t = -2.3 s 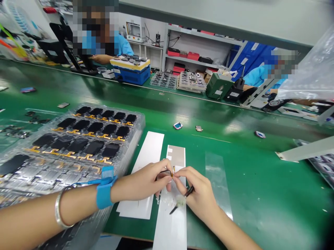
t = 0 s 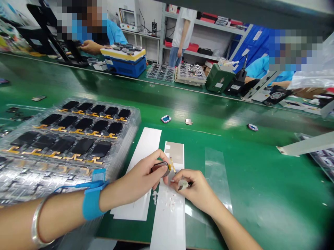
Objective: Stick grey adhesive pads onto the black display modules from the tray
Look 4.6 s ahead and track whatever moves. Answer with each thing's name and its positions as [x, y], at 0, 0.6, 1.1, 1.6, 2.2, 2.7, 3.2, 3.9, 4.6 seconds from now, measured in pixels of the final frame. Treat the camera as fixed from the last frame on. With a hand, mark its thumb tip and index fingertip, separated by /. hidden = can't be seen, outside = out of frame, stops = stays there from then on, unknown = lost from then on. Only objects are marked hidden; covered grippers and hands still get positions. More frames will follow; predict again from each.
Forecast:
black display module with orange flex cable: [163, 167] [166, 176] [168, 175] [167, 176] [168, 177] [168, 177] [168, 180] [167, 178] [168, 181]
black tweezers with taped handle: [184, 185] [196, 175] [197, 172] [195, 183] [195, 190] [194, 189] [198, 213] [197, 182] [197, 180]
left hand: [170, 165]/[169, 168] [174, 176]/[171, 177] [174, 178]/[171, 178] [173, 176]/[170, 181] [175, 180]/[171, 182] [174, 176]/[170, 180] [174, 172]/[169, 178] [171, 184]/[171, 181] [173, 184]/[172, 185]
right hand: [178, 188]/[171, 186] [174, 175]/[180, 178] [176, 173]/[173, 182] [173, 175]/[177, 186] [173, 177]/[177, 188] [175, 176]/[177, 184] [181, 184]/[181, 188] [173, 179]/[174, 187] [171, 180]/[177, 187]

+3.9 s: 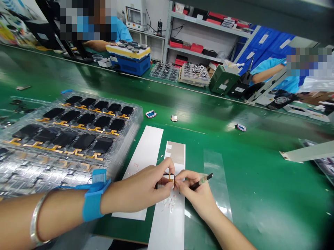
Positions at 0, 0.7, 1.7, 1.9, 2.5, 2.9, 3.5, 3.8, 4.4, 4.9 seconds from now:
black display module with orange flex cable: [168, 178] [169, 181] [167, 177] [166, 179] [166, 173] [166, 170] [164, 174] [164, 175] [168, 165] [166, 168]
black tweezers with taped handle: [199, 183] [198, 182] [198, 161] [197, 159] [202, 159] [196, 160] [196, 160] [194, 161] [234, 164] [204, 171]
white backing sheet with grey pads: [170, 196] [170, 196] [170, 196] [170, 196] [170, 196] [174, 200] stops
small grey adhesive pad: hidden hidden hidden hidden [174, 161] [172, 166] [173, 167] [172, 170] [195, 162] [182, 184]
small grey adhesive pad: hidden hidden hidden hidden hidden hidden hidden hidden [195, 156] [184, 183]
left hand: [172, 185]/[172, 181] [175, 184]/[173, 186] [166, 180]/[167, 185] [166, 181]/[168, 187] [169, 175]/[170, 180] [167, 173]/[171, 172] [165, 175]/[171, 176] [165, 176]/[172, 174] [171, 167]/[171, 171] [171, 175]/[172, 170]
right hand: [174, 179]/[174, 188] [172, 181]/[178, 188] [190, 156]/[188, 163] [183, 158]/[186, 160] [191, 155]/[192, 158] [183, 159]/[187, 162] [185, 159]/[187, 162] [181, 162]/[184, 165] [216, 161]/[220, 160] [190, 174]/[195, 173]

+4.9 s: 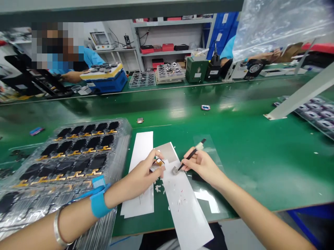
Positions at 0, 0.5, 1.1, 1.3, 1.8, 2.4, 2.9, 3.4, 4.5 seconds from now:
black display module with orange flex cable: [158, 162] [169, 159] [194, 130] [187, 157] [174, 166] [174, 166] [175, 166] [177, 166] [204, 191]
black tweezers with taped handle: [192, 154] [188, 153] [243, 151] [243, 160] [213, 161] [208, 160] [210, 161] [219, 167] [236, 180]
small grey adhesive pad: [175, 172] [178, 166] [206, 146] [204, 154] [177, 167] [176, 166] [177, 167] [180, 165] hidden
left hand: [164, 167]/[164, 163] [175, 166]/[174, 161] [196, 127]/[198, 126] [188, 143]/[189, 143] [170, 159]/[173, 161] [170, 157]/[173, 163] [170, 158]/[175, 164] [179, 158]/[179, 164] [201, 191]/[207, 193]
right hand: [180, 161]/[186, 158] [177, 161]/[183, 158] [228, 144]/[231, 147] [227, 153]/[230, 156] [196, 160]/[200, 161] [194, 160]/[197, 161] [195, 161]/[198, 161] [200, 164]/[204, 166] [219, 178]/[219, 181]

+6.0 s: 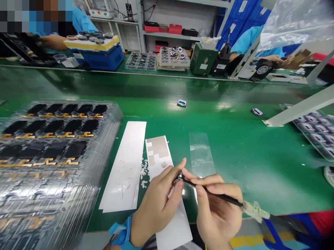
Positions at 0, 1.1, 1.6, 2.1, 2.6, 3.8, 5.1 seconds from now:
black display module with orange flex cable: [179, 178] [177, 172] [176, 172] [175, 172] [174, 172] [184, 112] [171, 105]
black tweezers with taped handle: [225, 198] [227, 195] [226, 194] [224, 201] [223, 200] [195, 106] hidden
white backing sheet with grey pads: [166, 189] [166, 189] [166, 189] [166, 189] [166, 189] [168, 181] [167, 171]
left hand: [180, 180]/[188, 159] [179, 179]/[185, 156] [178, 178]/[185, 155] [179, 179]/[185, 156] [179, 179]/[185, 156] [172, 197]/[175, 176] unknown
right hand: [201, 186]/[211, 193] [203, 183]/[209, 188] [202, 183]/[210, 187] [198, 187]/[206, 191] [197, 186]/[204, 191] [182, 109]/[184, 107] unknown

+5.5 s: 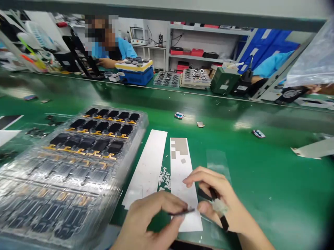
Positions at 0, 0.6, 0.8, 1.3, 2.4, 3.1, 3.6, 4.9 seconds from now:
black display module with orange flex cable: hidden [178, 175] [176, 177] [176, 181] [179, 182] [182, 180] [178, 178] [179, 183]
black tweezers with taped handle: [219, 207] [199, 206] [191, 205] [199, 176] [204, 163] [207, 152] [223, 195] [237, 187]
small grey adhesive pad: [183, 160] [183, 160] [183, 160] [183, 160] [183, 160] [182, 160] [179, 176] [191, 167]
right hand: [190, 203]/[185, 188] [187, 179]/[185, 179] [188, 179]/[182, 175] [187, 174]/[187, 179] [193, 164]/[189, 172] [196, 150]/[199, 153] [207, 185]/[208, 187] [218, 179]/[214, 175]

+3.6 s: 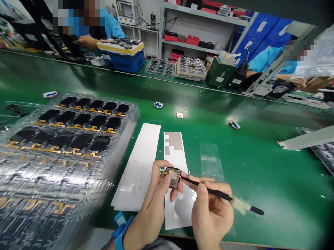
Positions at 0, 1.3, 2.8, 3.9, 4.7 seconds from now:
black display module with orange flex cable: [173, 177] [174, 182] [180, 173] [180, 171] [178, 177]
black tweezers with taped handle: [222, 195] [235, 185] [199, 204] [205, 200] [208, 198]
small grey adhesive pad: [174, 175] [187, 164] hidden [182, 158] [176, 163]
left hand: [167, 170]/[173, 171] [169, 174]/[171, 178] [179, 173]/[180, 177] [182, 173]/[181, 177] [182, 174]/[177, 170]
right hand: [204, 184]/[206, 186] [215, 176]/[211, 173] [186, 179]/[183, 177] [186, 180]/[184, 179] [186, 179]/[184, 183]

